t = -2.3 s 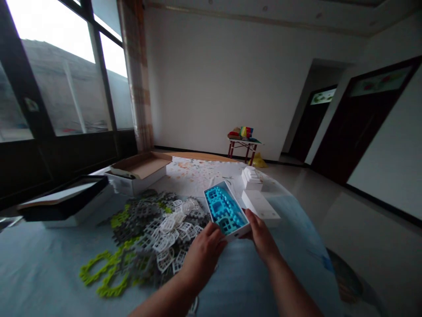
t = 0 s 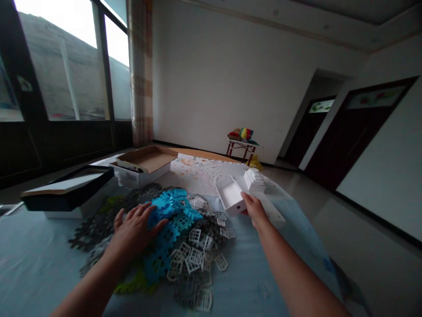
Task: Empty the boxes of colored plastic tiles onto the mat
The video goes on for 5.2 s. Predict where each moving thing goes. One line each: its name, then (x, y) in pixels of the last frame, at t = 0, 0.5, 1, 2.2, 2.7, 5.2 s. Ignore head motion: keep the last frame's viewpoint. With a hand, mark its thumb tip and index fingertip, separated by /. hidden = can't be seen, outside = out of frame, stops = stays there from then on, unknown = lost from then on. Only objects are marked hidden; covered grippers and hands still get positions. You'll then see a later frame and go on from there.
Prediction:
white phone box base: (231, 195) (235, 202) (235, 202) (233, 208) (206, 184) (174, 177)
white phone box lid: (271, 211) (260, 205) (258, 190) (235, 197) (207, 176) (177, 164)
white open box: (255, 185) (255, 185) (255, 185) (255, 185) (255, 185) (231, 195)
white molded box insert: (255, 176) (255, 176) (255, 176) (255, 176) (255, 176) (234, 182)
left hand: (164, 221)/(157, 208) (156, 219)/(146, 212) unknown
right hand: (242, 192)/(239, 197) (257, 205)/(263, 198) (258, 199)/(268, 192) (235, 209)/(255, 194) (210, 185)/(227, 172) (241, 202)/(256, 189)

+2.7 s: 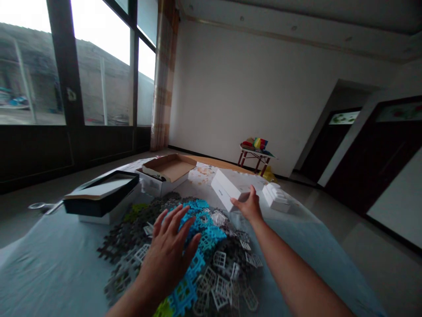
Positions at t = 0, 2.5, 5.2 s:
white phone box base: (228, 197) (196, 186) (196, 186)
white phone box lid: (229, 188) (197, 173) (197, 173)
white open box: (276, 202) (257, 212) (224, 216)
white molded box insert: (276, 192) (260, 199) (165, 192)
left hand: (193, 238)/(195, 222) (200, 253)/(205, 239) (159, 202)/(159, 199)
right hand: (233, 200)/(251, 187) (269, 223)/(285, 208) (235, 241)/(245, 205)

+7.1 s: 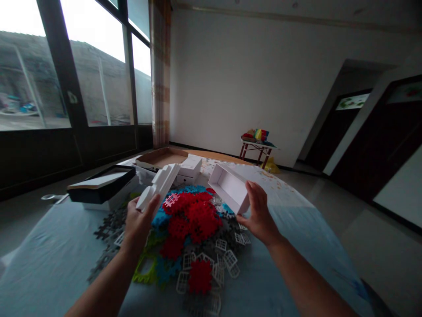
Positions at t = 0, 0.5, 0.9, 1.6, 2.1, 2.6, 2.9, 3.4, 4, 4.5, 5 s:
white open box: (229, 188) (224, 207) (223, 208) (221, 202) (217, 174) (207, 175) stops
white molded box insert: (158, 187) (205, 197) (206, 192) (219, 191) (216, 167) (207, 169) stops
bunch of blue plastic tiles: (163, 217) (163, 217) (163, 217) (163, 217) (163, 217) (163, 217) (163, 217) (163, 217) (176, 205) (162, 214) (162, 214)
bunch of red plastic tiles: (193, 220) (193, 220) (193, 220) (193, 220) (193, 220) (193, 220) (193, 220) (192, 222) (202, 226) (208, 224) (187, 221)
pile of gray, white and green tiles: (171, 255) (171, 255) (171, 255) (171, 255) (171, 255) (171, 255) (171, 255) (169, 243) (168, 252) (171, 253) (170, 256)
left hand: (158, 196)/(146, 196) (194, 210)/(185, 188) (196, 202)/(194, 179) (195, 192)/(185, 171) (133, 197)/(131, 190) (130, 201)/(129, 194) (134, 202)/(134, 197) (159, 214)/(158, 205) (184, 234)/(190, 217) (140, 206)/(140, 203) (132, 207)/(131, 207)
right hand: (240, 212)/(247, 184) (235, 231)/(252, 189) (243, 232)/(256, 187) (248, 221)/(259, 186) (220, 180)/(235, 165) (204, 178)/(215, 169) (203, 183)/(207, 176) (188, 229)/(192, 206) (197, 222)/(202, 209) (229, 227)/(232, 211) (186, 237)/(195, 211)

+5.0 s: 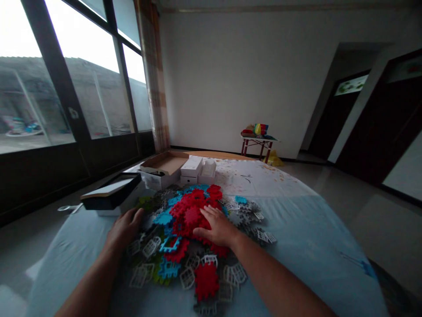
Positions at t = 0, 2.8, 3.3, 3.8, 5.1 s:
black and white shoebox: (113, 194) (167, 156) stops
bunch of red plastic tiles: (194, 218) (198, 220) (198, 220) (198, 220) (203, 218)
pile of gray, white and green tiles: (181, 252) (187, 230) (187, 230) (184, 250) (165, 233)
left hand: (142, 210)/(140, 211) (177, 161)/(150, 153) (153, 167)/(139, 161) (151, 212)/(148, 214) (196, 263)/(203, 234)
right hand: (194, 232)/(200, 209) (231, 220)/(229, 214) (243, 209)/(241, 203) (238, 219)/(240, 210) (225, 249)/(225, 223)

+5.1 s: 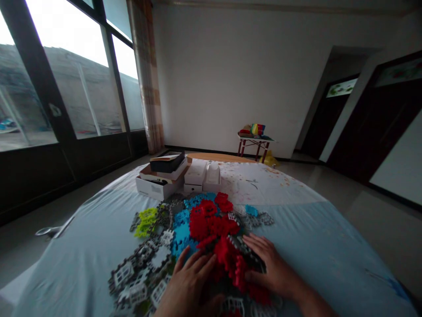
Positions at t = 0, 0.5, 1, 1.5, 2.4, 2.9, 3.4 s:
bunch of blue plastic tiles: (183, 229) (181, 229) (183, 229) (189, 222) (179, 239) stops
bunch of red plastic tiles: (216, 236) (218, 240) (220, 242) (225, 237) (219, 237) (202, 230) (202, 230)
pile of gray, white and green tiles: (181, 269) (194, 265) (206, 303) (218, 298) (191, 305) (182, 298) (183, 290)
left hand: (219, 303)/(222, 259) (210, 278)/(215, 258) (204, 265)/(206, 257) (227, 253)/(223, 243) (134, 236)/(137, 233) (122, 236)/(129, 229) (126, 237)/(133, 232)
right hand: (249, 277)/(243, 242) (260, 258)/(257, 236) (261, 252)/(259, 238) (258, 252)/(254, 240) (247, 270)/(244, 238) (220, 227)/(222, 211) (234, 213)/(236, 209)

